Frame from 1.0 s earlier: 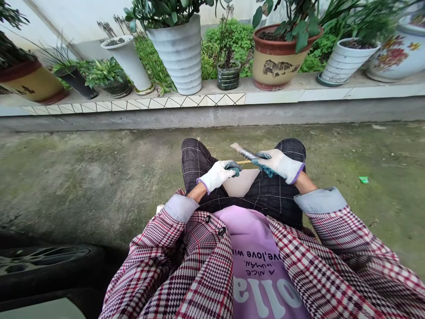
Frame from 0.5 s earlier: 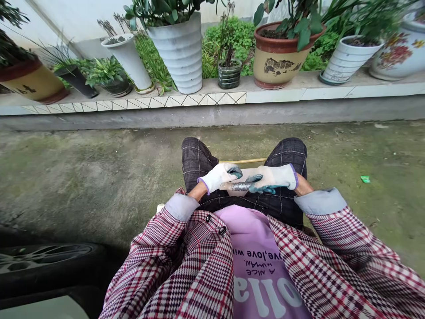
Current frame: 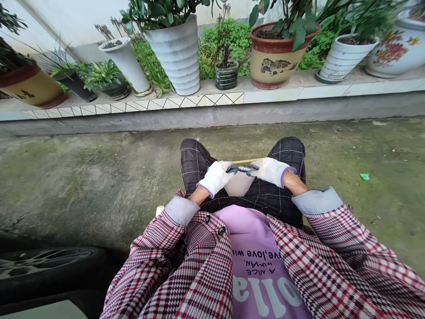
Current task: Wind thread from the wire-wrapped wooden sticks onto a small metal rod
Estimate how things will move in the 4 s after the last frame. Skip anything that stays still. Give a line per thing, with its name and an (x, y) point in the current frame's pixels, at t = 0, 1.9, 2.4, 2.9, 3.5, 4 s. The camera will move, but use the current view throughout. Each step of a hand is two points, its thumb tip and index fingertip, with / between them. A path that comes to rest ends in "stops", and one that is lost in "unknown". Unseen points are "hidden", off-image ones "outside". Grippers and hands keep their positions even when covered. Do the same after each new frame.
wire-wrapped wooden stick: (247, 169) (248, 160) (242, 185) (248, 162) (244, 183) hidden
right hand: (248, 170)/(249, 170) (249, 165)/(253, 166) (248, 186)/(251, 188) (251, 166)/(254, 165) (250, 184)/(252, 186) unknown

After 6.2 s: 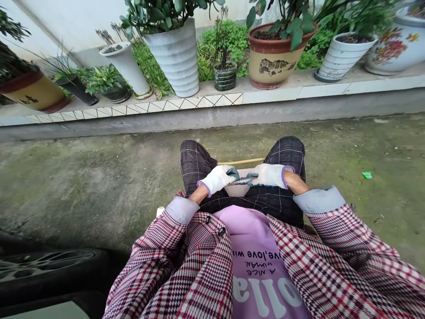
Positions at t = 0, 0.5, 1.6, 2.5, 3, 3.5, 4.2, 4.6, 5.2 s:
wire-wrapped wooden stick: (250, 155) (250, 155) hidden (245, 156) (242, 178) (246, 170) (245, 178) (246, 176) (246, 169)
left hand: (235, 177)/(237, 178) (239, 175)/(243, 172) (237, 170)/(238, 171) (237, 165)/(238, 164) (235, 177)/(237, 177) (235, 175)/(238, 172) (234, 173)/(238, 172) (236, 176)/(238, 176) (242, 173)/(241, 168)

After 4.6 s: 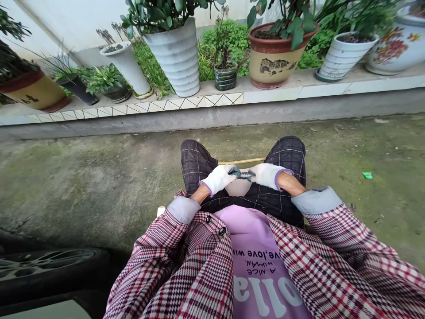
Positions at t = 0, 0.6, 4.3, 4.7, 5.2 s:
wire-wrapped wooden stick: (247, 175) (247, 169) (249, 168) (248, 159) (245, 183)
right hand: (244, 164)/(244, 164) (246, 169)/(247, 175) (249, 170)/(250, 167) (247, 163)/(250, 165) (251, 190)/(250, 191)

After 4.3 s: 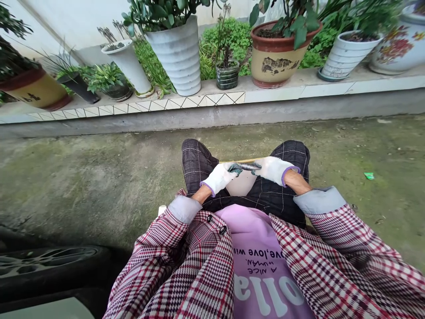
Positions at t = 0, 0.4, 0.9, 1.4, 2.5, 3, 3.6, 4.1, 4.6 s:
wire-wrapped wooden stick: (250, 167) (249, 158) (246, 183) (250, 171) (240, 161) (250, 156) (248, 167) (245, 182) hidden
left hand: (237, 173)/(241, 172) (240, 173)/(245, 173) (237, 173)/(240, 172) (237, 174)/(239, 173) (241, 164)/(236, 166) (240, 171)/(243, 170) (237, 173)/(239, 172) stops
right hand: (250, 169)/(251, 167) (248, 163)/(252, 165) (252, 190)/(251, 190) (247, 170)/(247, 167) (243, 168)/(243, 165) (248, 159)/(252, 161) (249, 171)/(251, 171) (251, 186)/(248, 185) unknown

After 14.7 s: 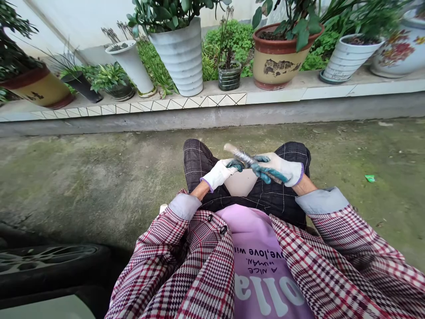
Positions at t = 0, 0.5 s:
wire-wrapped wooden stick: (247, 159) (259, 151)
right hand: (249, 168)/(251, 169) (261, 155)/(255, 157)

